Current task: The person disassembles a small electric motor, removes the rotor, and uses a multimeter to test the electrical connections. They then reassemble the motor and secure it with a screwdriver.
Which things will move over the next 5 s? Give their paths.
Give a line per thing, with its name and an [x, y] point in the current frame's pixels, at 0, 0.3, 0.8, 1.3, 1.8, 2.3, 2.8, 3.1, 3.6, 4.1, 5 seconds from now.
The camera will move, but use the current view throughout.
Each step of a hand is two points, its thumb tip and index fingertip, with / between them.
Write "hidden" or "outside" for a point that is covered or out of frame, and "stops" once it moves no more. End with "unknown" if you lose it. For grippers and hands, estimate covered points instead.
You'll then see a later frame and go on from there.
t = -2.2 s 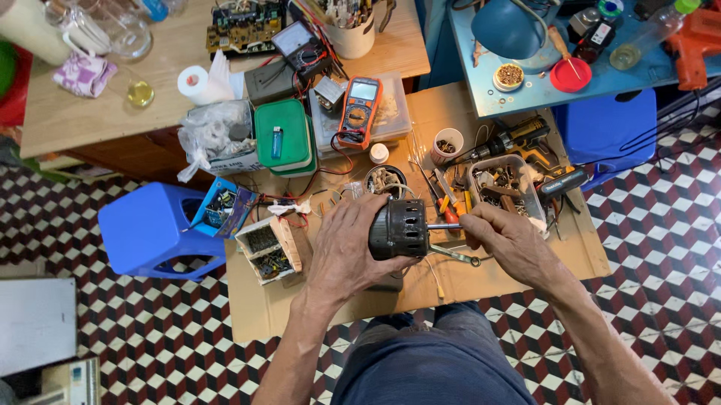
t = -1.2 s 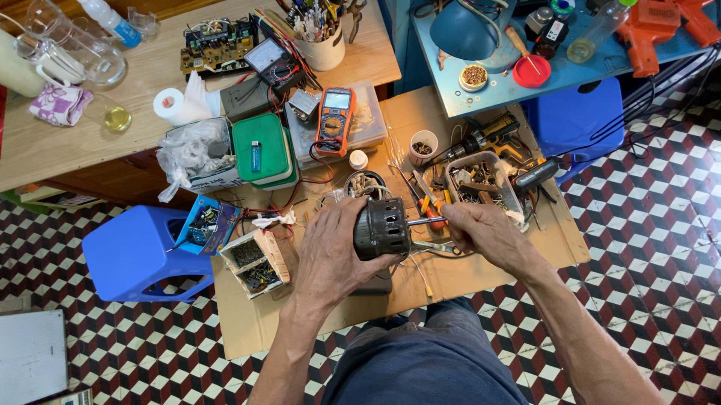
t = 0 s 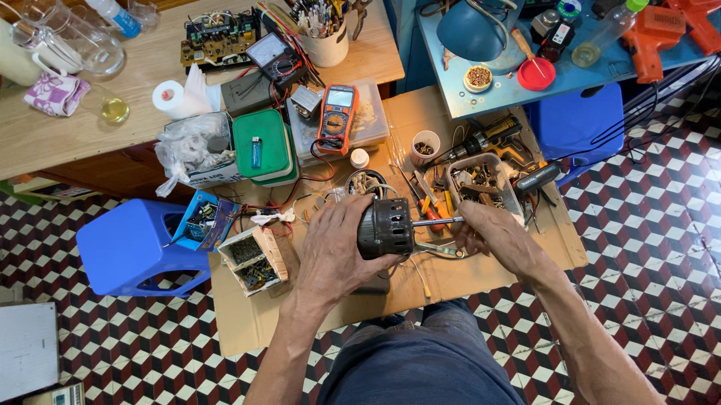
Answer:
electric fan motor with dark stand and base: [385, 228] [384, 229] [383, 229] [378, 230] [371, 238] [370, 269] [296, 242] [295, 238] [341, 190] [347, 183] [344, 188]
left hand: [396, 261]/[368, 196] [394, 262]/[368, 196] [394, 262]/[367, 196] [390, 264]/[367, 188] [375, 280]/[356, 203] [380, 296]/[364, 231] [315, 254]/[278, 225] [284, 228]/[285, 228] [337, 186]/[338, 190] [340, 179]/[341, 188] [317, 216]/[324, 221]
right hand: [473, 208]/[464, 239] [460, 207]/[479, 245] [454, 207]/[465, 243] [448, 205]/[466, 241] [420, 267]/[420, 266] [343, 304]/[341, 275] [389, 322]/[387, 289] [422, 283]/[411, 260] [468, 199]/[447, 181] [471, 179]/[452, 164] [486, 260]/[500, 221]

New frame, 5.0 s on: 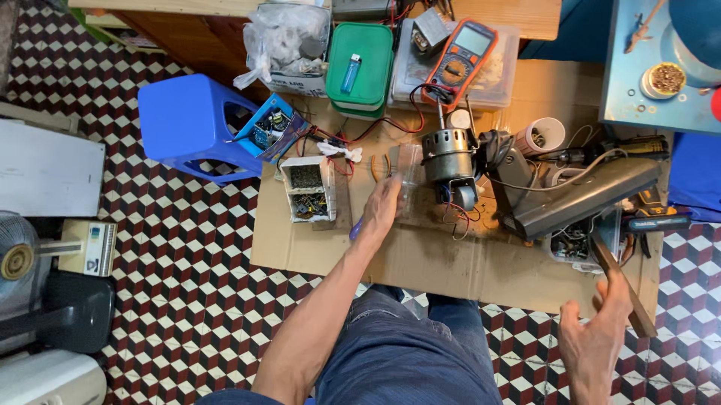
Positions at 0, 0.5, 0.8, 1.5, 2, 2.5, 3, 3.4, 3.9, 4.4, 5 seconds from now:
purple-handled screwdriver: [359, 226] [373, 216] [416, 253] [475, 337] [458, 269] [478, 245] [516, 208] [476, 234] [474, 232] [471, 229] [465, 230]
orange-handled needle-nose pliers: [380, 171] [380, 171] [380, 171] [375, 195] [385, 254] [431, 181] [465, 111] [468, 122] [473, 128] [471, 139] [477, 138]
left hand: [399, 176]/[400, 181] [375, 223]/[364, 220] [389, 240]/[382, 251] [368, 205]/[373, 189] [384, 268]/[398, 265] [440, 167]/[456, 166] [480, 103]/[490, 93] [489, 123]/[495, 104] [491, 134]/[498, 114] [493, 144]/[499, 131] [493, 136]/[498, 141]
right hand: [573, 302]/[614, 270] [459, 320]/[462, 296] [408, 272]/[401, 257] [448, 349]/[453, 339] [431, 266]/[424, 265] [463, 230]/[452, 231] [496, 209]/[485, 208] [481, 244]/[487, 241] [478, 241]/[481, 242] [477, 238]/[481, 236] [475, 237]/[475, 236]

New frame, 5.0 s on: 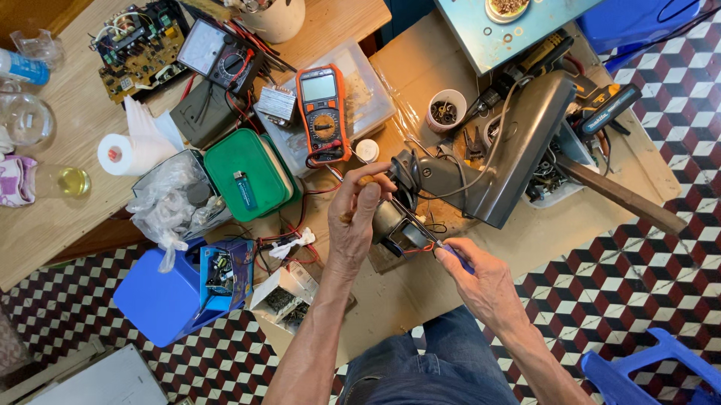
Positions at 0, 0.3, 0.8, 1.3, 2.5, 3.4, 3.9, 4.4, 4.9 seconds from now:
purple-handled screwdriver: [435, 239] [433, 242] [429, 241] [430, 240] [430, 241] [426, 233] [427, 232] [425, 233] [420, 232]
orange-handled needle-nose pliers: [365, 191] [362, 200] [357, 198] [354, 195] [357, 185] [359, 191] [357, 185] [360, 188] [351, 185]
left hand: [373, 188]/[387, 174] [340, 191]/[376, 184] [336, 183]/[371, 180] [325, 182]/[364, 181] [319, 176]/[368, 178] [324, 174]/[364, 176] [327, 171]/[369, 168] [318, 170]/[366, 178] [318, 167]/[354, 175]
right hand: [441, 255]/[443, 246] [441, 259]/[443, 250] [438, 259]/[436, 251] [438, 256]/[437, 248] [433, 260]/[442, 245] [429, 250]/[442, 241] [430, 249]/[443, 241] [427, 246]/[438, 240] [422, 247]/[435, 243]

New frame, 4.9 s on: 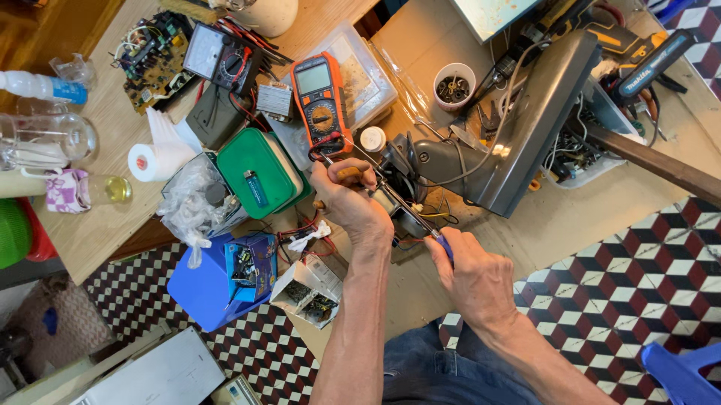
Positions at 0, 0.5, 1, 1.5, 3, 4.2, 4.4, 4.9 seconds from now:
purple-handled screwdriver: [428, 227] [427, 227] [425, 226] [423, 224] [403, 241] [407, 248] stops
orange-handled needle-nose pliers: [348, 180] [353, 180] [353, 178] [356, 172] [294, 194] [296, 201] [302, 202] [293, 219]
left hand: [313, 164]/[351, 169] [325, 162]/[351, 163] [322, 162]/[350, 163] [326, 156]/[362, 162] [243, 182]/[293, 162] [249, 187]/[310, 164] [256, 189]/[317, 164] [251, 209]/[321, 179]
right hand: [430, 243]/[445, 238] [429, 240]/[437, 241] [427, 239]/[438, 231] [428, 237]/[430, 237] [408, 258]/[416, 271] [407, 262]/[420, 266] [401, 266]/[418, 258] [399, 266]/[417, 261]

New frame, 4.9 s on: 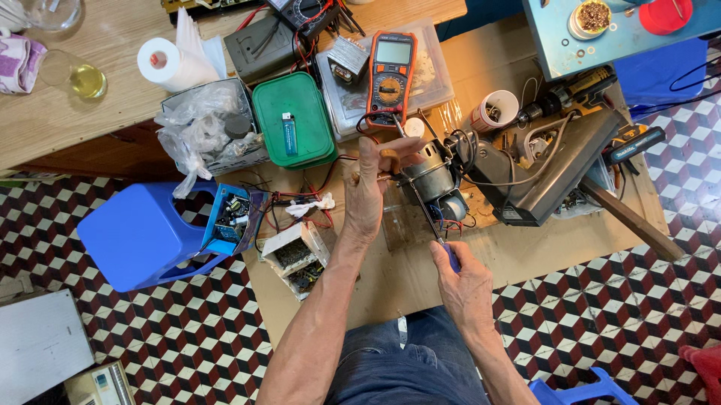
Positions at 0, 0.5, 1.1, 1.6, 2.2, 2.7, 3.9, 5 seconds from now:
purple-handled screwdriver: [438, 236] [439, 238] [438, 235] [435, 233] [437, 234] [434, 236] [422, 235] [420, 243]
orange-handled needle-nose pliers: [385, 169] [380, 173] [379, 158] [376, 171] [375, 174] [376, 182] [366, 177] [355, 175]
left hand: [362, 144]/[415, 143] [361, 141]/[404, 140] [347, 133]/[393, 127] [349, 143]/[400, 138] [345, 147]/[397, 143] [343, 157]/[394, 159] [335, 154]/[363, 165] [327, 156]/[349, 160]
right hand: [434, 247]/[442, 248] [435, 247]/[443, 250] [435, 247]/[440, 250] [434, 244]/[437, 251] [435, 245]/[439, 252] [430, 248]/[433, 253] [417, 245]/[415, 252] [423, 236]/[411, 249]

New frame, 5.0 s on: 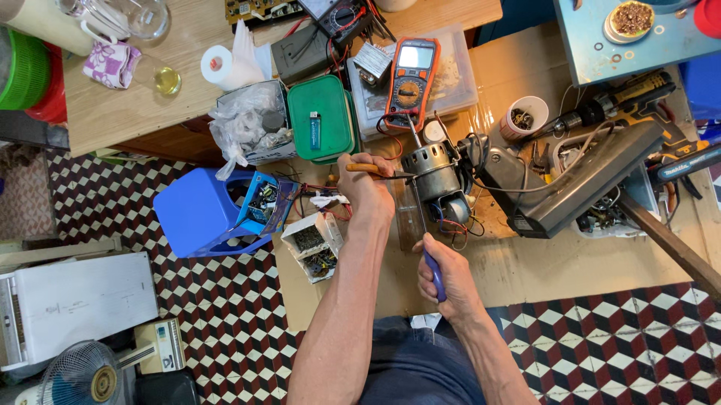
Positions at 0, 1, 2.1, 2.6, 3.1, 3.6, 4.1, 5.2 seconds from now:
purple-handled screwdriver: [427, 245] [427, 246] [423, 246] [432, 250] [413, 273] [461, 299] [524, 319] [440, 297]
orange-handled needle-nose pliers: [371, 173] [373, 170] [375, 172] [360, 167] [357, 276] [406, 329] [456, 328] [384, 209]
left hand: [346, 154]/[365, 159] [347, 151]/[363, 160] [352, 152]/[369, 161] [316, 157]/[350, 155] [332, 266]/[368, 264] [412, 359]/[418, 340] [452, 343]/[456, 333] [375, 218]/[379, 213]
right hand: [430, 239]/[418, 251] [430, 243]/[420, 250] [423, 242]/[411, 245] [427, 258]/[423, 268] [401, 265]/[397, 267] [434, 303]/[435, 303] [505, 334]/[494, 322] [432, 319]/[442, 300]

